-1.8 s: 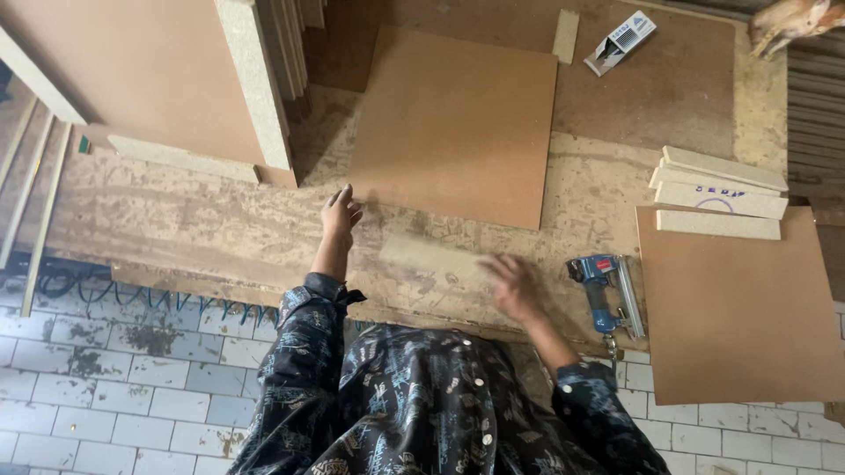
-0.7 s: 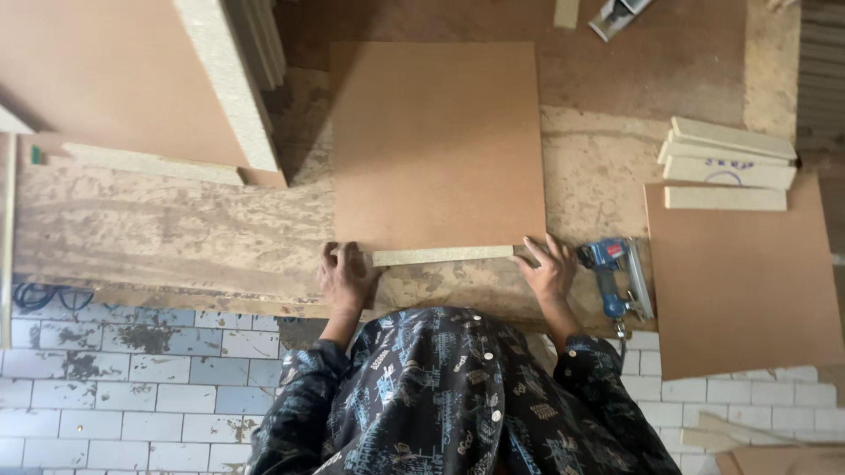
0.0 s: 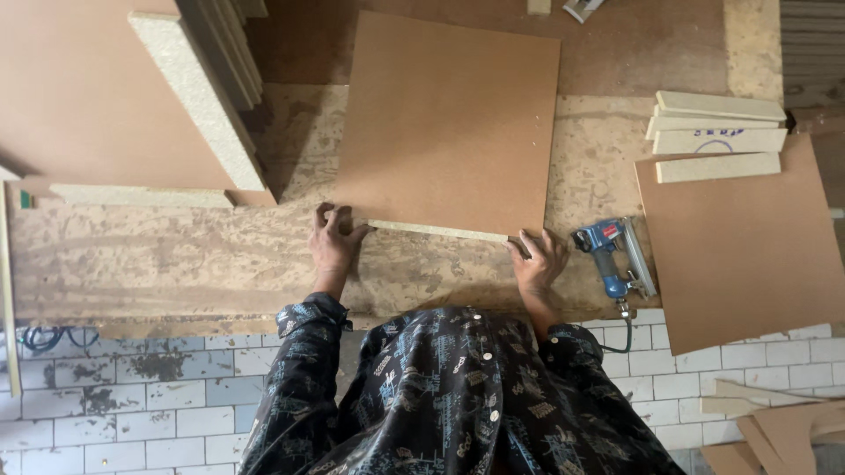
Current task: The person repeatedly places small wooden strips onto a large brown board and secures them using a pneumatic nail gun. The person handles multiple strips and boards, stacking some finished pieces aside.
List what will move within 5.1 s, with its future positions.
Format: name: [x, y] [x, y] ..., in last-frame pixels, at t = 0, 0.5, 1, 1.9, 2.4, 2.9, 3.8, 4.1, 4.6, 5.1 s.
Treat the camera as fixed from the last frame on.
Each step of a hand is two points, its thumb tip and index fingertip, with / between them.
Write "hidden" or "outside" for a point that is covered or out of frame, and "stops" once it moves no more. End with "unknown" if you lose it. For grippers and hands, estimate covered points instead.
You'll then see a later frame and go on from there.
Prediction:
square brown board: [449, 124] [450, 128] [450, 125] [447, 124] [441, 126] [440, 118] [448, 126] [404, 116] [461, 113] [462, 114]
blue pneumatic nail gun: [613, 256] [613, 256] [613, 256] [610, 252] [491, 238] [476, 226] [609, 255] [616, 259] stops
wooden strip with blue markings: [720, 140] [720, 140] [720, 140] [720, 140] [720, 140] [720, 140] [720, 140] [720, 140] [725, 140] [731, 157]
left hand: [370, 229]/[346, 210] [366, 225]/[348, 214] [366, 225]/[344, 212] [401, 236]/[386, 217] [420, 231]/[411, 213] [417, 230]/[409, 214] [369, 169]/[370, 183] [419, 236]/[428, 244] [511, 229]/[521, 234] [474, 230]/[477, 230]
right hand: [506, 244]/[524, 233] [505, 242]/[521, 237] [504, 241]/[521, 235] [594, 267]/[622, 243] [486, 251]/[491, 247] [467, 242]/[481, 233] [577, 259]/[611, 238] [637, 224]/[651, 222] [682, 120]/[735, 138] [706, 152]/[722, 143]

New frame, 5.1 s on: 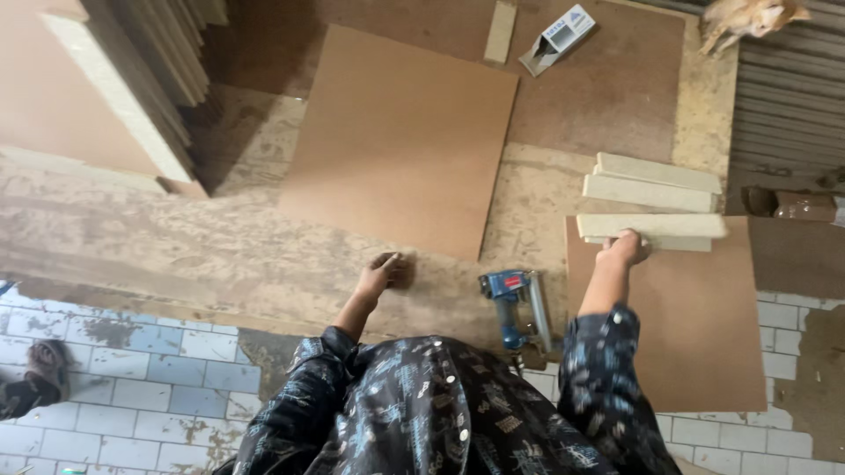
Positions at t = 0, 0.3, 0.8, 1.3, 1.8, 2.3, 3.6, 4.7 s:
square brown board: [400, 141] [400, 141] [400, 141] [397, 143] [393, 162] [395, 163] [392, 163] [375, 162]
blue pneumatic nail gun: [515, 306] [515, 306] [515, 306] [515, 306] [515, 306] [515, 306] [515, 306] [394, 263]
wooden strip with blue markings: [652, 227] [413, 236] [386, 257] [394, 256] [391, 266] [395, 267] hidden hidden
left hand: [396, 255]/[402, 255] [314, 257]/[322, 256] [316, 256]/[313, 239] [307, 210]/[291, 197] [317, 258]/[285, 231] [317, 260]/[296, 243] [321, 258]/[304, 243] [354, 273]/[359, 261]
right hand: [626, 219]/[646, 212] [453, 280]/[453, 269] [422, 286]/[446, 258] [448, 283]/[476, 244] [454, 280]/[472, 261] [458, 283]/[480, 263] [458, 285]/[482, 266] [391, 281]/[409, 280]

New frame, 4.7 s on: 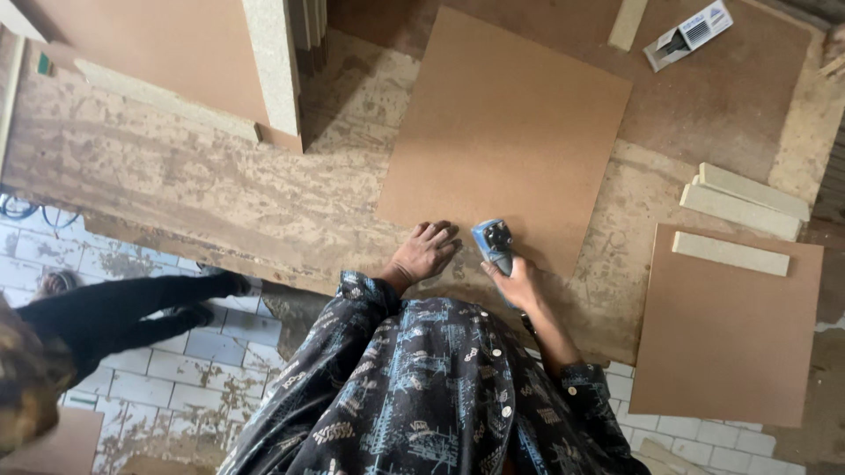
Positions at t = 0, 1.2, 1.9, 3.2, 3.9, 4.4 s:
square brown board: [504, 141] [508, 145] [509, 107] [514, 121] [512, 122] [495, 139]
blue pneumatic nail gun: [496, 248] [626, 282] [611, 290] stops
plain pale wooden strip: [730, 253] [730, 253] [730, 253] [476, 251] [469, 235] [465, 248]
left hand: [451, 253]/[457, 241] [408, 150]/[399, 158] [501, 225]/[498, 237] [430, 252]/[436, 240] [388, 176]/[384, 165] [399, 242]/[377, 207]
right hand: [484, 265]/[496, 264] [600, 280]/[634, 278] [677, 258]/[698, 274] [526, 281]/[537, 269] [546, 259]/[568, 235] [529, 272]/[553, 259]

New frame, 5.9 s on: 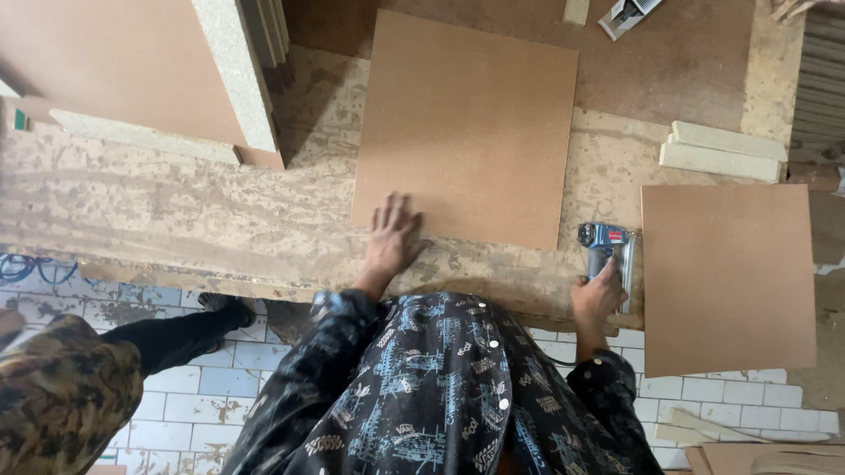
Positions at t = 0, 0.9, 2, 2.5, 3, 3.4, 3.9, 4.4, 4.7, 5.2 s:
square brown board: [466, 129] [460, 128] [462, 130] [461, 138] [503, 180] [243, 223] outside [123, 79] stops
blue pneumatic nail gun: [606, 257] [485, 242] [556, 230] [606, 240] stops
left hand: [435, 244]/[424, 209] [452, 245]/[453, 206] [453, 244]/[455, 206] [454, 245]/[453, 206] [442, 224]/[452, 213] [145, 157]/[85, 78] outside [180, 121]/[61, 86] [246, 144]/[153, 131] [271, 177]/[191, 158]
right hand: [581, 277]/[618, 252] [490, 267]/[495, 254] [551, 256]/[564, 246] [549, 223]/[584, 209] [732, 241]/[683, 204] [638, 245]/[616, 199] [593, 231]/[593, 209] [547, 245]/[559, 230] [585, 290]/[600, 284] [685, 350]/[669, 355]

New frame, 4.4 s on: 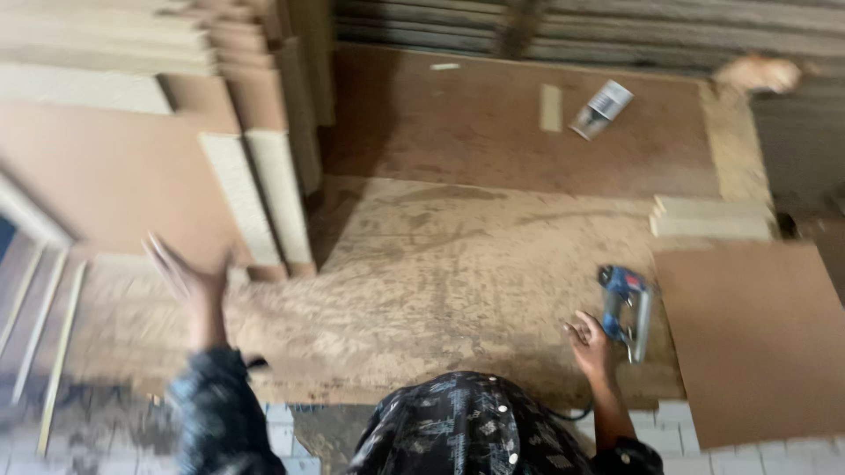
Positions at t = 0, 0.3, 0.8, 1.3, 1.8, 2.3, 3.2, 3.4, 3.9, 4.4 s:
square brown board: [755, 343] [755, 343] [785, 340] outside [551, 229] [472, 233] [468, 212] stops
plain pale wooden strip: [710, 227] [710, 227] [710, 227] [710, 227] [710, 227] [719, 226] [510, 341] [489, 337] [481, 316] [479, 313]
left hand: [235, 247]/[150, 232] [285, 257]/[209, 256] [306, 284]/[240, 276] [444, 303]/[415, 265] [519, 278]/[515, 275] [462, 306]/[464, 306] [428, 317]/[432, 315] [377, 348]/[363, 341] [430, 335]/[417, 308] [396, 299]/[385, 288]
right hand: [565, 321]/[574, 306] [612, 363]/[626, 355] [735, 420]/[721, 428] [843, 399]/outside [605, 310]/[597, 292] [689, 248]/[695, 218] [493, 372]/[494, 330] [492, 332]/[495, 304] [539, 329]/[549, 309] [569, 298]/[569, 273]

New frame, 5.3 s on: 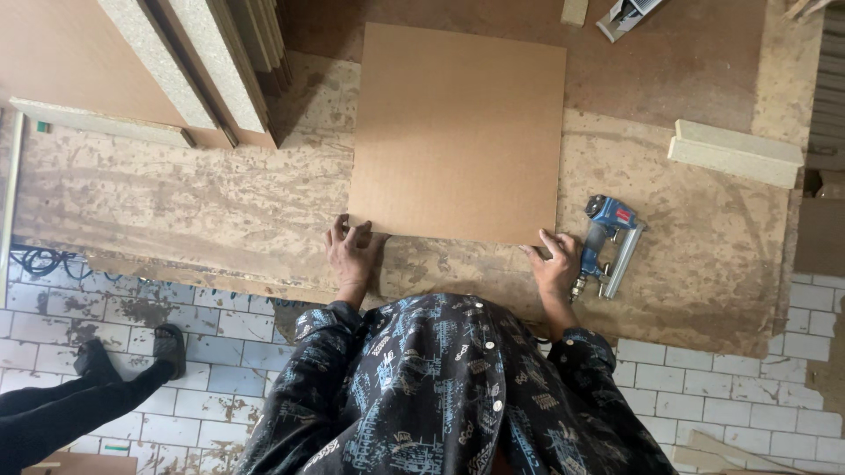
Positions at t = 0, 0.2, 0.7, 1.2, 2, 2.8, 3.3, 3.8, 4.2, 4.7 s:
square brown board: [458, 135] [458, 135] [458, 136] [454, 134] [452, 132] [460, 144] [443, 114] [441, 147] [445, 128] [453, 124]
blue pneumatic nail gun: [609, 241] [609, 241] [610, 238] [559, 243] [498, 238] [642, 273] [653, 272] [653, 279] stops
plain pale wooden strip: [738, 141] [738, 141] [738, 141] [738, 141] [738, 141] [738, 141] [738, 141] [750, 136] [743, 147] [513, 258]
left hand: [386, 239]/[368, 227] [385, 239]/[368, 228] [429, 256]/[422, 232] [432, 252]/[432, 235] [428, 252]/[431, 234] [371, 161]/[372, 184] [478, 241]/[478, 261] [492, 240]/[499, 254] [496, 221]/[498, 242] [454, 262]/[451, 253]
right hand: [523, 249]/[544, 232] [522, 249]/[544, 233] [563, 249]/[596, 234] [545, 256]/[552, 248] [497, 262]/[506, 252] [613, 268]/[655, 264] [649, 263]/[683, 255] [700, 170]/[722, 135] [694, 152]/[710, 127] [477, 279]/[481, 251]

